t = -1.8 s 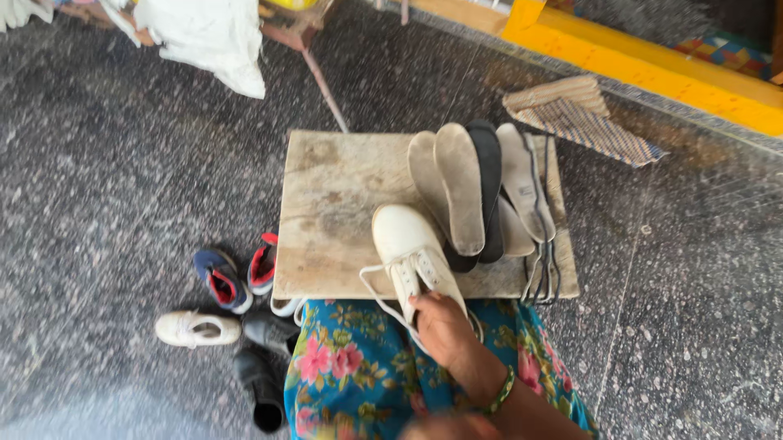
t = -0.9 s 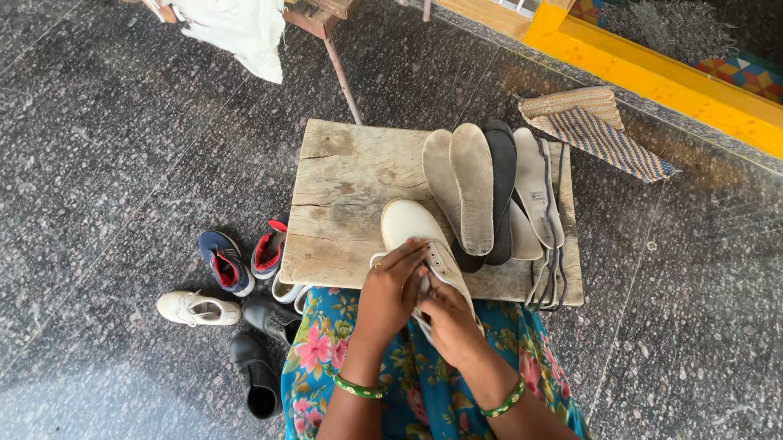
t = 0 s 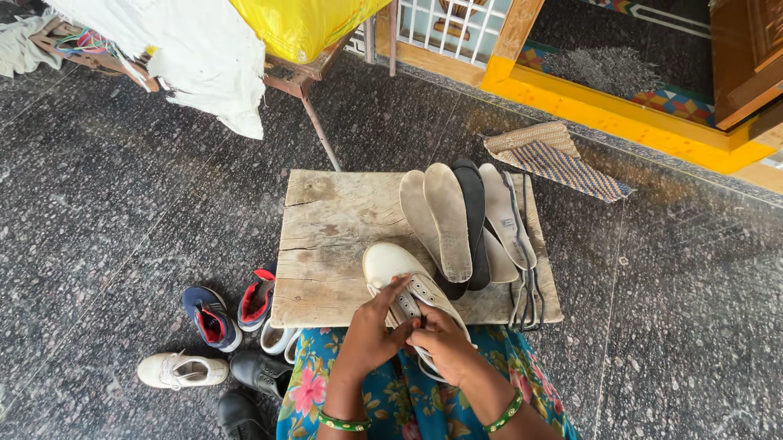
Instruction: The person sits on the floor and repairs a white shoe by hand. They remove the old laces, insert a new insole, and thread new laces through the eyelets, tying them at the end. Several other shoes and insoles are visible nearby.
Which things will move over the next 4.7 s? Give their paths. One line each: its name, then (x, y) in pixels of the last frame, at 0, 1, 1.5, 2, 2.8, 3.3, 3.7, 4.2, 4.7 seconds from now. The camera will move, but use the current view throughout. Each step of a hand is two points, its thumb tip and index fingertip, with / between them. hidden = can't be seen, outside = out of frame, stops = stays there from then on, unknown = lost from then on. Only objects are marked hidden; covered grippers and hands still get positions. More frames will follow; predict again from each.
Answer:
white lace-up shoe: (414, 299) (410, 300) (410, 299) (406, 296) (407, 300) (411, 303) (418, 310) (407, 316) (393, 335)
white shoelace: (425, 365) (426, 364) (416, 352) (414, 350) (410, 349) (411, 346) (413, 343) (335, 345) (360, 329)
left hand: (415, 324)/(407, 274) (424, 323)/(403, 276) (399, 297)/(393, 276) (387, 292)/(392, 283) (391, 296)/(393, 289) (391, 295)/(393, 290) (390, 301)/(392, 292) (290, 331)/(283, 310) (307, 310)/(315, 296)
right hand: (410, 336)/(402, 304) (433, 351)/(443, 349) (430, 319)/(430, 315) (424, 315)/(419, 308) (427, 310)/(424, 311) (428, 329)/(433, 324) (443, 339)/(447, 341) (434, 345)/(435, 345) (433, 324)/(435, 326)

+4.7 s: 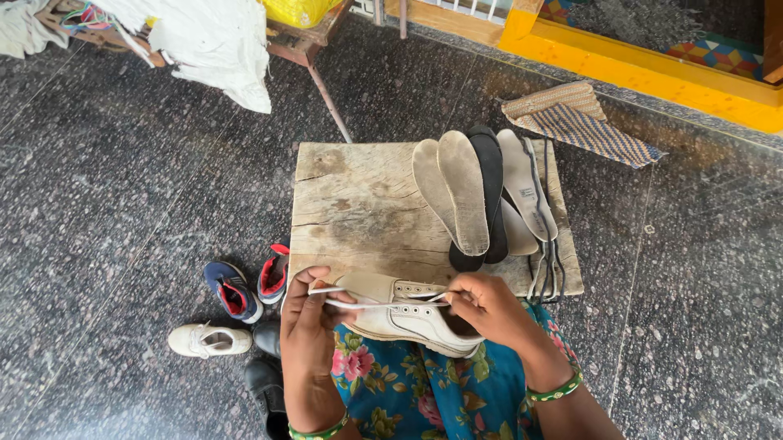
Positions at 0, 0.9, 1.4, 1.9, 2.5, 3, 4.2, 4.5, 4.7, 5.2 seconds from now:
white lace-up shoe: (406, 310) (421, 279) (422, 267) (426, 263) (432, 261) (437, 263) (427, 266) stops
white shoelace: (373, 304) (347, 315) (284, 345) (360, 293) (458, 269) (528, 256) (382, 282) (350, 296) (304, 317) (253, 378)
left hand: (317, 288)/(325, 273) (279, 354)/(265, 338) (175, 376)/(162, 376) (450, 285)/(437, 252) (450, 281)/(414, 243) (445, 278)/(413, 246) (355, 291)/(356, 306) (291, 319)/(298, 322) (174, 376)/(214, 376) outside
right hand: (447, 299)/(449, 300) (454, 292)/(450, 282) (452, 277)/(450, 262) (459, 275)/(463, 272) (480, 269)/(482, 268) (608, 246)/(617, 243) (462, 260)/(463, 237) (419, 297)/(417, 271) (423, 295)/(422, 274) (427, 291)/(429, 271)

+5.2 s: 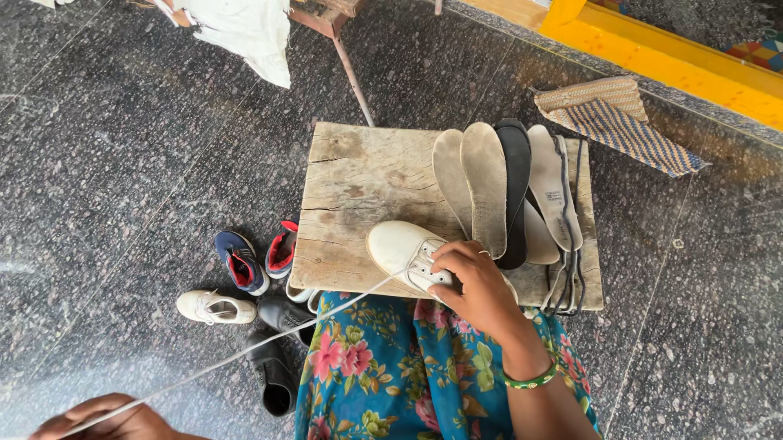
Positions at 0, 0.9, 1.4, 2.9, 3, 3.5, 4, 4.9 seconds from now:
white shoelace: (251, 350) (344, 308) (344, 312) (331, 322) (331, 323) (327, 321) (330, 309) (333, 309)
left hand: (54, 432)/(57, 425) (425, 241)/(423, 236) (409, 249)/(418, 240) (416, 252)/(423, 247) stops
right hand: (433, 289)/(438, 270) (461, 276)/(461, 262) (467, 272)/(468, 270) (446, 285)/(428, 262) (445, 283)/(427, 261) (443, 286)/(431, 273) (454, 296)/(444, 279) (465, 305)/(454, 297)

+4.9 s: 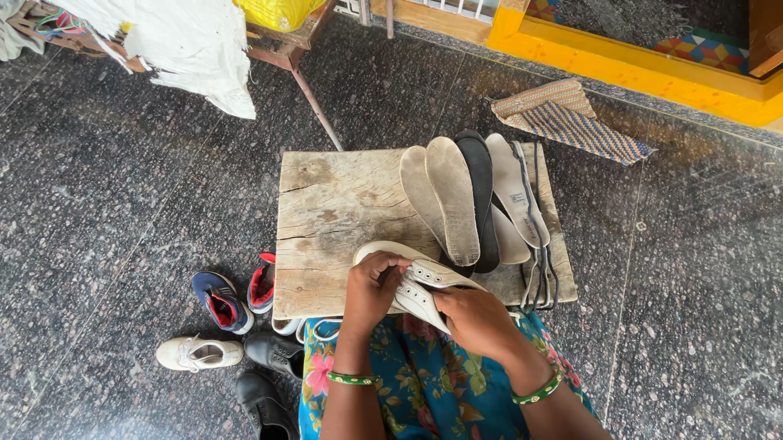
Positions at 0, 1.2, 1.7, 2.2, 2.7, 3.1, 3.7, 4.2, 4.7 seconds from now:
white shoelace: (323, 336) (326, 334) (479, 314) (441, 287) (536, 287) (610, 321) (556, 286) (480, 313) (463, 299)
left hand: (401, 270)/(406, 260) (405, 269)/(408, 261) (399, 258)/(405, 260) (400, 260)/(407, 262) (392, 256)/(403, 259) (388, 258)/(401, 260) (451, 307)/(444, 298) (469, 321)/(470, 306) (442, 333)/(414, 254)
right hand: (450, 313)/(439, 307) (449, 310)/(443, 308) (504, 292)/(503, 285) (463, 303)/(465, 305) (662, 285)/(650, 285) (770, 294)/(771, 290) (479, 297)/(480, 276) (496, 313)/(492, 288) (510, 316)/(498, 306)

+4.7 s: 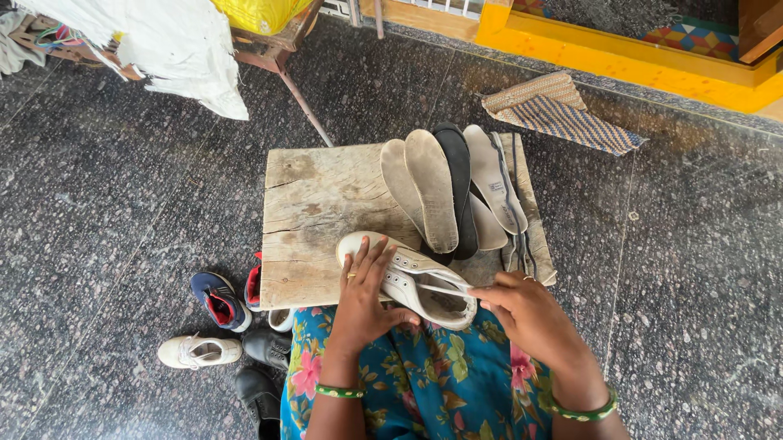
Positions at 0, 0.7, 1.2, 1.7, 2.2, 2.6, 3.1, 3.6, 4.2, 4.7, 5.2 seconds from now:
white shoelace: (443, 290) (437, 310) (452, 331) (523, 288) (494, 270) (499, 267) (451, 273) (427, 291) (515, 282) (557, 301) (413, 273)
left hand: (421, 322)/(392, 245) (423, 320)/(406, 247) (423, 314)/(405, 248) (425, 312)/(405, 244) (427, 315)/(405, 244) (425, 313)/(404, 243) (423, 319)/(400, 239) (365, 290)/(385, 250) (349, 282)/(385, 253) (356, 279)/(387, 253) (355, 276)/(387, 252)
right hand: (487, 304)/(475, 294) (477, 321)/(472, 334) (518, 390)/(521, 391) (629, 299)/(616, 290) (578, 277)/(571, 261) (556, 289)/(559, 290) (477, 291)/(480, 278) (472, 306)/(476, 300) (673, 280)/(670, 282) (756, 322)/(747, 327) (444, 288)/(441, 279)

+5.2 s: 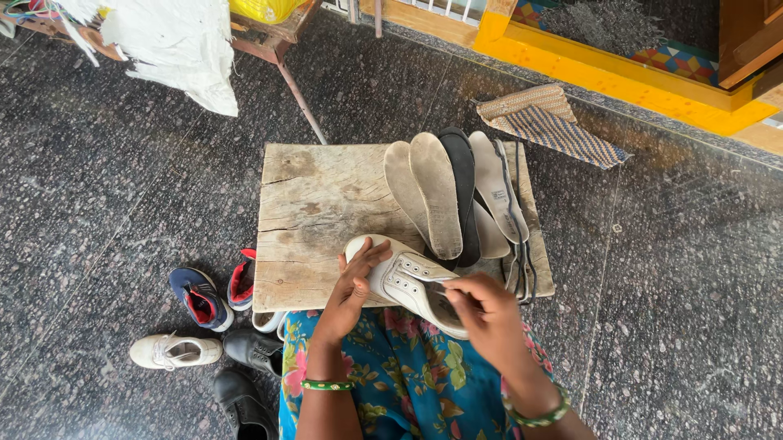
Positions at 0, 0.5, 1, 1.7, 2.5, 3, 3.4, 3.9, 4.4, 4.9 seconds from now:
white lace-up shoe: (414, 281) (408, 279) (408, 281) (409, 281) (403, 267) (411, 278) (406, 274) (411, 278) (407, 284) (404, 284)
white shoelace: (431, 281) (479, 290) (477, 296) (419, 282) (428, 286) (421, 327) (429, 296) (429, 263) (419, 267) (416, 276)
left hand: (363, 279)/(392, 254) (367, 283)/(392, 255) (367, 283)/(393, 256) (378, 279)/(394, 255) (431, 297)/(435, 282) (391, 287)/(398, 281) (406, 292)/(414, 287) (427, 288)/(423, 280) (419, 288)/(409, 288) (408, 289)/(401, 290)
right hand: (451, 294)/(449, 284) (438, 298)/(441, 297) (441, 302)/(437, 296) (436, 287)/(437, 280) (452, 302)/(452, 295) (445, 295)/(444, 273) (434, 285)/(425, 267) (436, 268)/(431, 259) (426, 268)/(425, 265) (423, 286)/(424, 277)

